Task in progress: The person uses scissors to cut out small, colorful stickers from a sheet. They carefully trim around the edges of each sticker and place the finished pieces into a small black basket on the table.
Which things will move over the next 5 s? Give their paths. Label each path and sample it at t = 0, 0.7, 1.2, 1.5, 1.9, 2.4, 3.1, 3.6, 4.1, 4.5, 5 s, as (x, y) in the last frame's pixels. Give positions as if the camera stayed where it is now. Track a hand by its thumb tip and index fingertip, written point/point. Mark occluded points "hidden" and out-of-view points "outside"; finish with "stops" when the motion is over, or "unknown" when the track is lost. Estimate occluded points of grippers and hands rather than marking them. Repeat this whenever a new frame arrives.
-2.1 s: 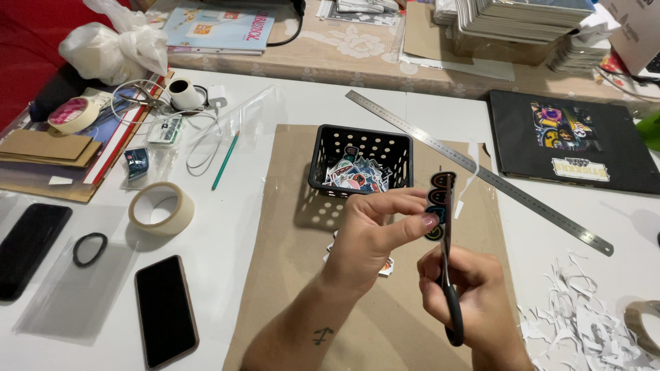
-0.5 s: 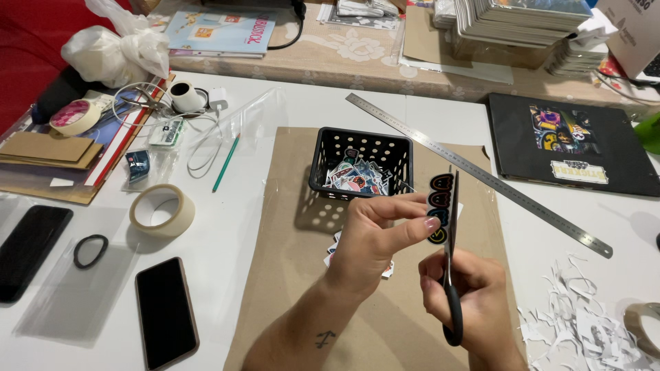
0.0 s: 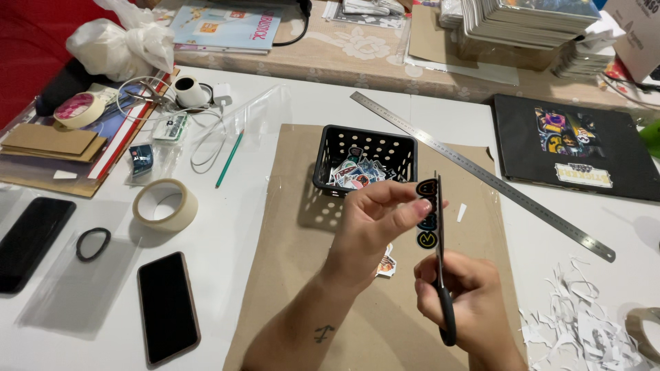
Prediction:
black-handled scissors: (441, 268) (444, 268) (440, 264) (445, 267) (443, 265) (442, 264) (408, 293) (380, 292) (531, 298) (470, 279) (418, 286)
black Pac-Man sticker: (427, 213) (431, 226) (429, 225) (433, 238) (431, 239) (430, 239) (386, 186) (375, 171) hidden hidden hidden
left hand: (428, 206)/(426, 198) (425, 207)/(426, 206) (425, 206)/(421, 197) (430, 210)/(434, 207) (431, 212)/(431, 208) (431, 212)/(431, 207) (388, 168)/(387, 166) (380, 151)/(382, 149) (369, 174)/(363, 175) (348, 272)/(326, 253) (329, 252)/(328, 248)
right hand: (420, 284)/(427, 291) (420, 279)/(430, 287) (418, 279)/(425, 284) (418, 271)/(423, 281) (420, 277)/(423, 280) (419, 278)/(424, 281) (396, 319)/(405, 303) (383, 308)/(391, 310) (542, 334)/(527, 325) (453, 287)/(454, 284) (398, 291)/(406, 294)

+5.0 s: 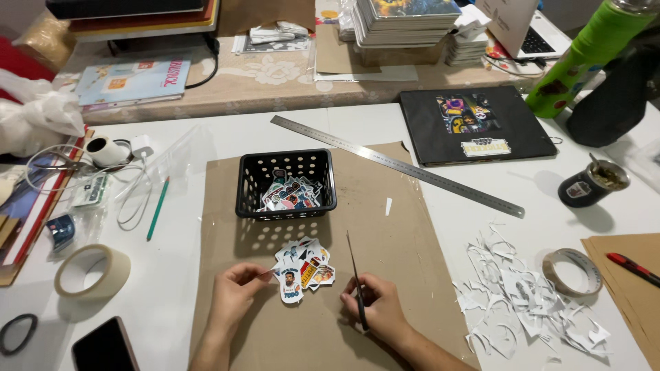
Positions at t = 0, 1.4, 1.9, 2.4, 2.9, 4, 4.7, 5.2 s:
black-handled scissors: (358, 286) (358, 288) (384, 228) (409, 237) (412, 235) (370, 287) (359, 280) (361, 270)
round pink and yellow sticker: hidden (336, 303) (337, 231) (344, 242) (351, 250) (343, 304) (334, 295) (338, 283)
black smartphone in dark case: outside outside outside outside outside outside outside (81, 344)
left hand: (271, 276)/(269, 273) (333, 304)/(331, 301) (340, 230)/(348, 238) (348, 239)/(351, 242) (345, 255)/(345, 245) outside outside unknown
right hand: (340, 297)/(348, 297) (341, 303)/(347, 299) (349, 245)/(361, 244) (370, 257)/(385, 246) (372, 256)/(395, 255) (357, 308)/(362, 307) (344, 296)/(353, 296) (345, 281)/(353, 281)

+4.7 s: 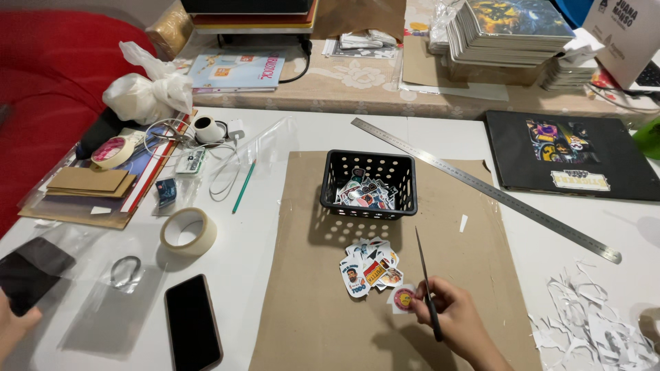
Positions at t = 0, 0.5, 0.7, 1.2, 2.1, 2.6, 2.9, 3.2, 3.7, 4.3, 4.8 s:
black-handled scissors: (428, 291) (430, 281) (426, 277) (425, 278) (483, 259) (505, 248) (515, 245) (505, 248) (493, 248) (507, 249) (510, 248)
round pink and yellow sticker: (403, 299) (407, 288) (404, 286) (401, 284) (448, 260) (452, 242) (443, 240) (439, 242) (445, 238) stops
black smartphone in dark case: (31, 272) (199, 289) (334, 302) outside hidden hidden hidden hidden hidden hidden hidden
right hand: (410, 303)/(420, 305) (412, 289)/(420, 290) (412, 287)/(418, 287) (406, 286)/(415, 286) (454, 266)/(467, 270) (466, 254)/(484, 256) (472, 247)/(491, 250) (458, 254)/(476, 253) (449, 257)/(467, 255) (459, 253)/(486, 258) (466, 251)/(490, 256)

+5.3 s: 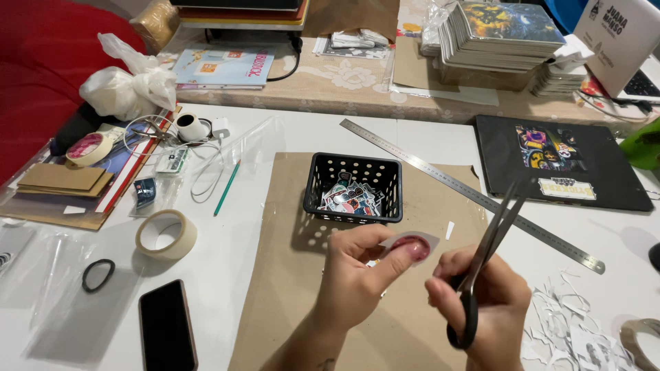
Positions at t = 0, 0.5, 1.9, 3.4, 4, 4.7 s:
black-handled scissors: (474, 273) (429, 288) (430, 284) (435, 286) (436, 282) (435, 280)
left hand: (420, 250)/(418, 255) (418, 245)/(423, 254) (425, 246)/(424, 261) (428, 253)/(425, 259) (434, 249)/(429, 269) (429, 249)/(424, 260)
right hand: (430, 279)/(444, 277) (397, 301)/(413, 305) (403, 296)/(412, 298) (409, 302)/(423, 308) (410, 292)/(415, 288) (411, 296)/(425, 300)

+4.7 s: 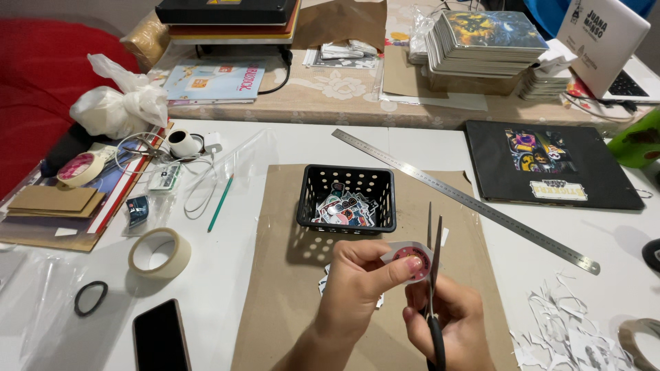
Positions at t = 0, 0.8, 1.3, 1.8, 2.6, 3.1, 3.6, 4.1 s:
black-handled scissors: (431, 293) (428, 300) (428, 305) (431, 298) (433, 297) (433, 297) (439, 301) (442, 306)
round pink and yellow sticker: (410, 263) (401, 267) (396, 268) (414, 259) (417, 264) (416, 263) (415, 266) (419, 274)
left hand: (422, 263)/(418, 274) (412, 268)/(405, 273) (410, 271)/(405, 271) (422, 260)/(426, 264) (429, 264)/(421, 293) (429, 263)/(425, 287) (427, 269)/(424, 275) (429, 279)/(424, 289)
right hand: (408, 310)/(422, 313) (412, 320)/(420, 323) (417, 327)/(424, 328) (404, 315)/(417, 320) (408, 309)/(419, 314) (410, 309)/(423, 315) (416, 318)/(428, 325) (421, 320)/(437, 326)

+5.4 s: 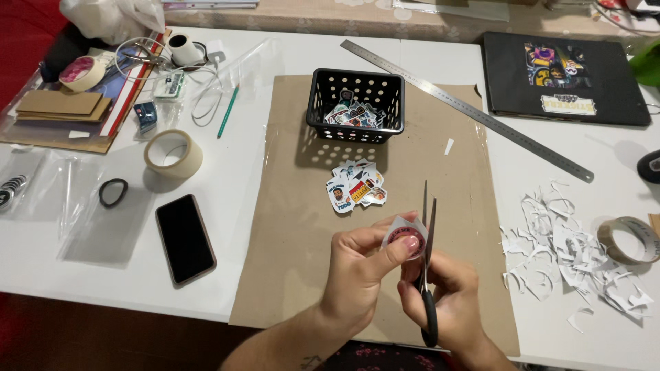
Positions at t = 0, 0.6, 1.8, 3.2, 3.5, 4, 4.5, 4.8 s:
black-handled scissors: (425, 270) (433, 254) (431, 256) (428, 244) stops
round pink and yellow sticker: (404, 241) (411, 224) (412, 223) (410, 214) (409, 215) (407, 216) (412, 208) (408, 214)
left hand: (414, 240)/(416, 248) (421, 226)/(419, 226) (422, 226)/(420, 227) (419, 218)/(418, 220) (418, 220)/(417, 220) (416, 223)/(415, 216) (420, 217)/(421, 217) (416, 221)/(415, 218)
right hand: (402, 280)/(414, 287) (409, 266)/(424, 272) (413, 271)/(422, 271) (405, 255)/(420, 261) (407, 258)/(418, 260) (414, 270)/(421, 270) (412, 264)/(420, 265) (407, 263)/(418, 266)

